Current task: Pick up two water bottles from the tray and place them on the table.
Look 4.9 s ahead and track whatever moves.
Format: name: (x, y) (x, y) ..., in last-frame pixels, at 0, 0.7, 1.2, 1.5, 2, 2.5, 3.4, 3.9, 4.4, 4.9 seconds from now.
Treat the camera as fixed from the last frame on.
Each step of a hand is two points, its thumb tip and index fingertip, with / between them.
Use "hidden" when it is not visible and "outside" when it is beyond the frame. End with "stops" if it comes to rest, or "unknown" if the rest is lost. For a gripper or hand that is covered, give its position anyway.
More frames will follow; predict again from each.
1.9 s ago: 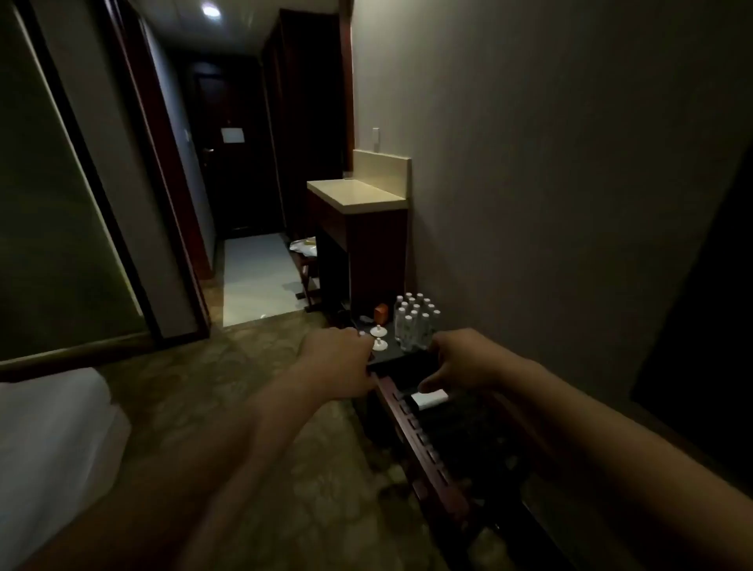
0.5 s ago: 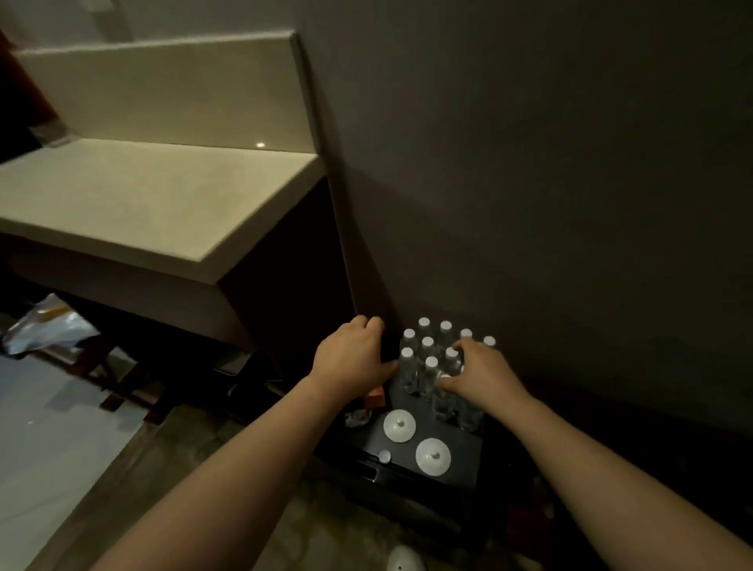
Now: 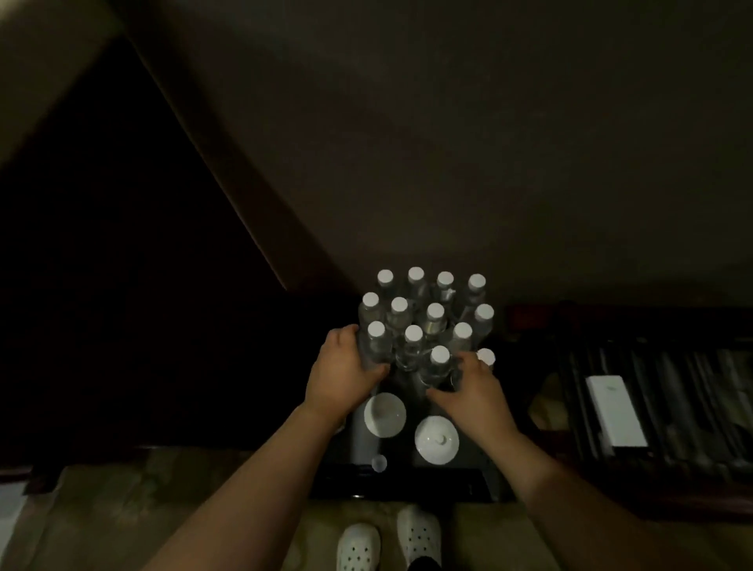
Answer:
clear water bottle with white cap: (378, 346) (379, 343) (389, 338) (428, 294) hidden hidden hidden hidden hidden hidden
clear water bottle with white cap: (435, 369) (436, 366) (448, 367) (529, 345) hidden hidden hidden hidden hidden hidden
left hand: (389, 362)/(357, 324) (394, 353)/(371, 337) (399, 354)/(381, 328) (445, 326)/(421, 280) unknown
right hand: (423, 393)/(447, 357) (415, 367)/(443, 357) (425, 368)/(465, 363) (492, 349)/(551, 332) unknown

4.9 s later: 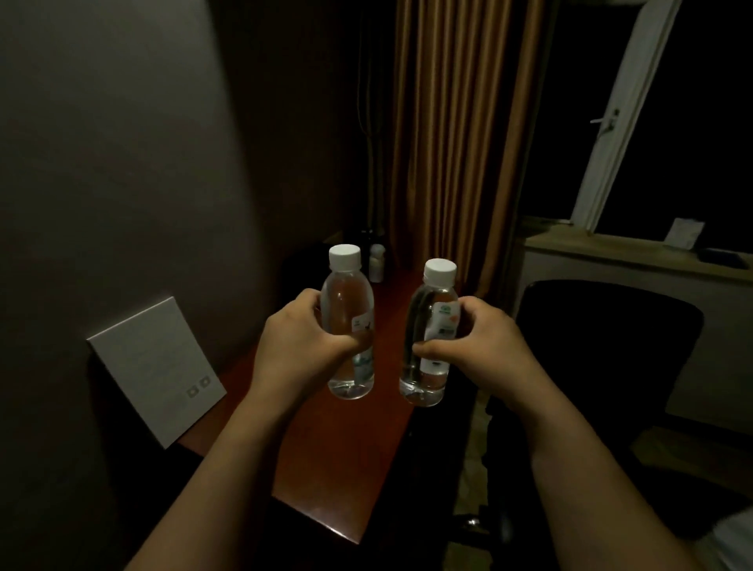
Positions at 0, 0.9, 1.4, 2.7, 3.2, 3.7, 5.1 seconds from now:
clear water bottle with white cap: (347, 324) (250, 284) (224, 326) (227, 325) (255, 308) hidden hidden
clear water bottle with white cap: (429, 334) (280, 277) (248, 321) (240, 326) (265, 301) hidden hidden
left hand: (371, 335)/(342, 310) (263, 285)/(235, 286) (239, 328)/(218, 332) (233, 324)/(202, 323) (222, 322)/(180, 317) outside unknown
right hand: (413, 350)/(432, 308) (282, 286)/(275, 269) (254, 330)/(243, 318) (245, 325)/(229, 310) (229, 320)/(193, 308) outside unknown

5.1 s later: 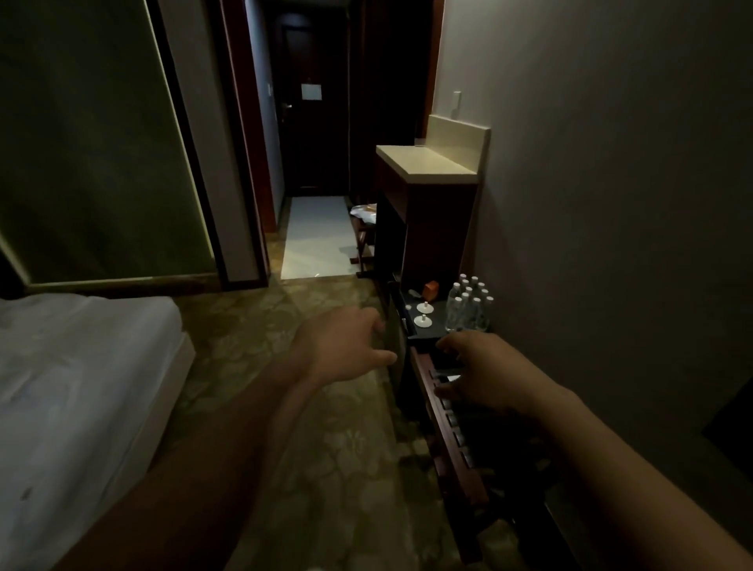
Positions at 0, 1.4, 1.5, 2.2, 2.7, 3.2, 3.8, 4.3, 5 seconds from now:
clear water bottle with white cap: hidden (453, 299) (453, 299) (453, 299) (453, 299) (451, 288) (473, 214) (458, 209) (486, 320)
clear water bottle with white cap: hidden (454, 316) (454, 316) (454, 316) (455, 317) (455, 305) (477, 231) (452, 224) (419, 324)
left hand: (398, 357)/(382, 329) (443, 221)/(445, 216) (447, 225)/(449, 221) (448, 276)/(459, 273) (452, 300)/(457, 295) (449, 289)/(457, 285) (468, 215)/(485, 210) (447, 207)/(472, 202) (462, 317)/(508, 311)
right hand: (434, 392)/(432, 348) (447, 234)/(461, 228) (451, 235)/(465, 230) (448, 290)/(465, 299) (446, 314)/(461, 320) (447, 302)/(460, 308) (469, 232)/(486, 231) (448, 225)/(462, 223) (428, 318)/(431, 329)

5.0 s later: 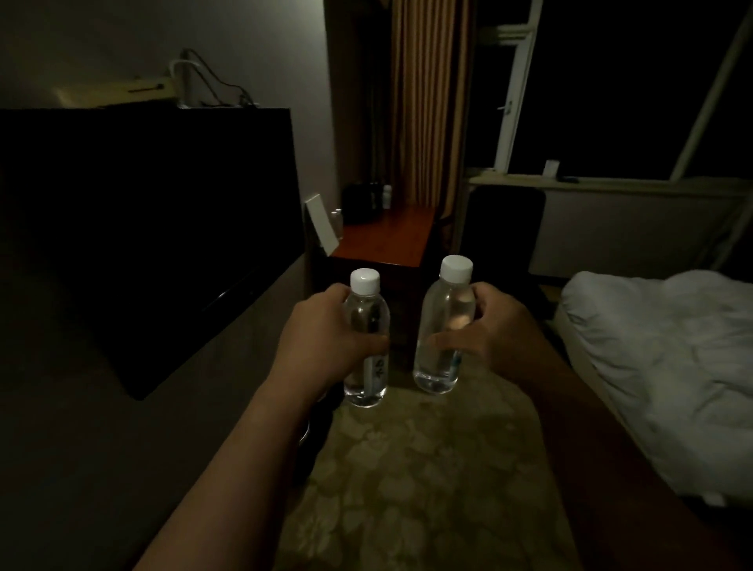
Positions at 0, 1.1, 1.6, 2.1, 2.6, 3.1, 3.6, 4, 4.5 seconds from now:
clear water bottle with white cap: (366, 338) (451, 195) (437, 180) (403, 173) (368, 183) (350, 204) (345, 212) (344, 211) (352, 198)
clear water bottle with white cap: (445, 326) (478, 196) (457, 179) (418, 174) (378, 182) (354, 202) (348, 212) (348, 214) (355, 196)
left hand: (388, 342)/(366, 306) (458, 193)/(453, 181) (443, 180)/(437, 171) (408, 172)/(399, 167) (371, 184)/(361, 179) (353, 206)/(344, 203) (347, 214)/(340, 212) (345, 211)/(336, 210) (352, 198)/(343, 196)
right hand: (427, 340)/(448, 298) (471, 199)/(479, 187) (453, 182)/(457, 172) (416, 175)/(417, 168) (380, 184)/(375, 178) (356, 203)/(351, 200) (350, 214)/(345, 210) (351, 215)/(343, 212) (356, 197)/(345, 193)

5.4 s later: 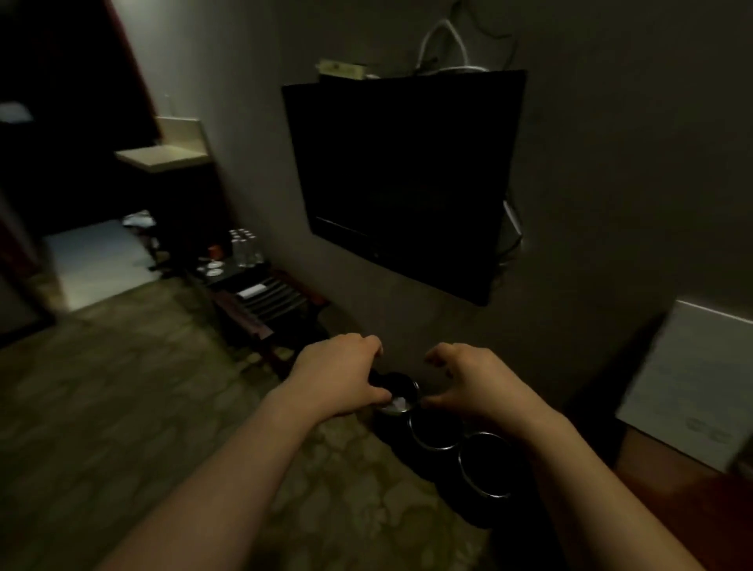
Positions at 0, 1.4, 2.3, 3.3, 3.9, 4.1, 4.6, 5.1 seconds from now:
clear water bottle with white cap: hidden hidden (244, 253) (244, 253) (241, 253) (240, 251) (227, 218) (209, 177)
clear water bottle with white cap: hidden hidden (247, 243) (247, 243) (250, 250) (248, 249) (231, 220) (206, 178)
left hand: (396, 391)/(385, 349) (153, 213)/(146, 201) (185, 194)/(185, 189) (235, 244)/(237, 241) (242, 254)/(241, 252) (241, 253)/(240, 251) (222, 219)/(228, 220) (200, 180)/(209, 177)
right hand: (420, 401)/(420, 355) (165, 216)/(166, 206) (189, 197)/(198, 190) (239, 242)/(251, 240) (245, 254)/(252, 252) (242, 252)/(251, 252) (225, 224)/(235, 223) (203, 184)/(207, 185)

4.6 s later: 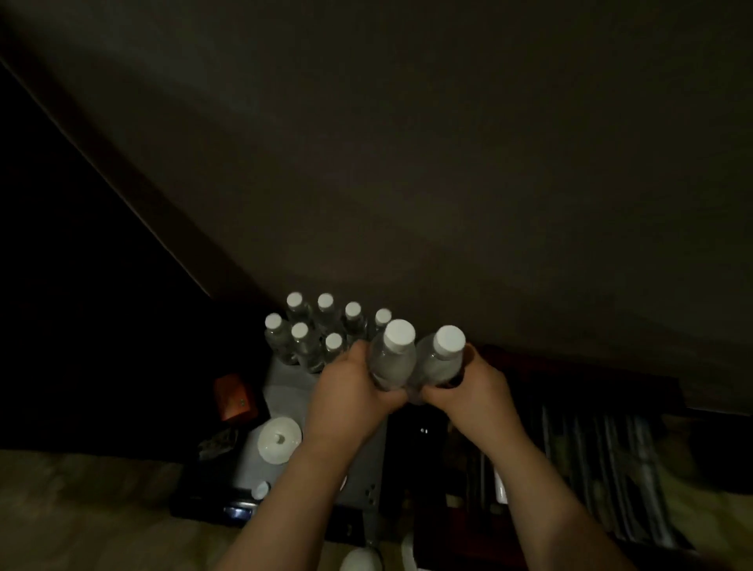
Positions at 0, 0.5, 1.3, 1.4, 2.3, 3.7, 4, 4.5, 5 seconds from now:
clear water bottle with white cap: (392, 358) outside hidden hidden hidden hidden hidden hidden outside
clear water bottle with white cap: (435, 363) outside hidden hidden hidden hidden hidden hidden outside
left hand: (414, 388)/(382, 357) outside unknown
right hand: (413, 391)/(435, 354) outside unknown

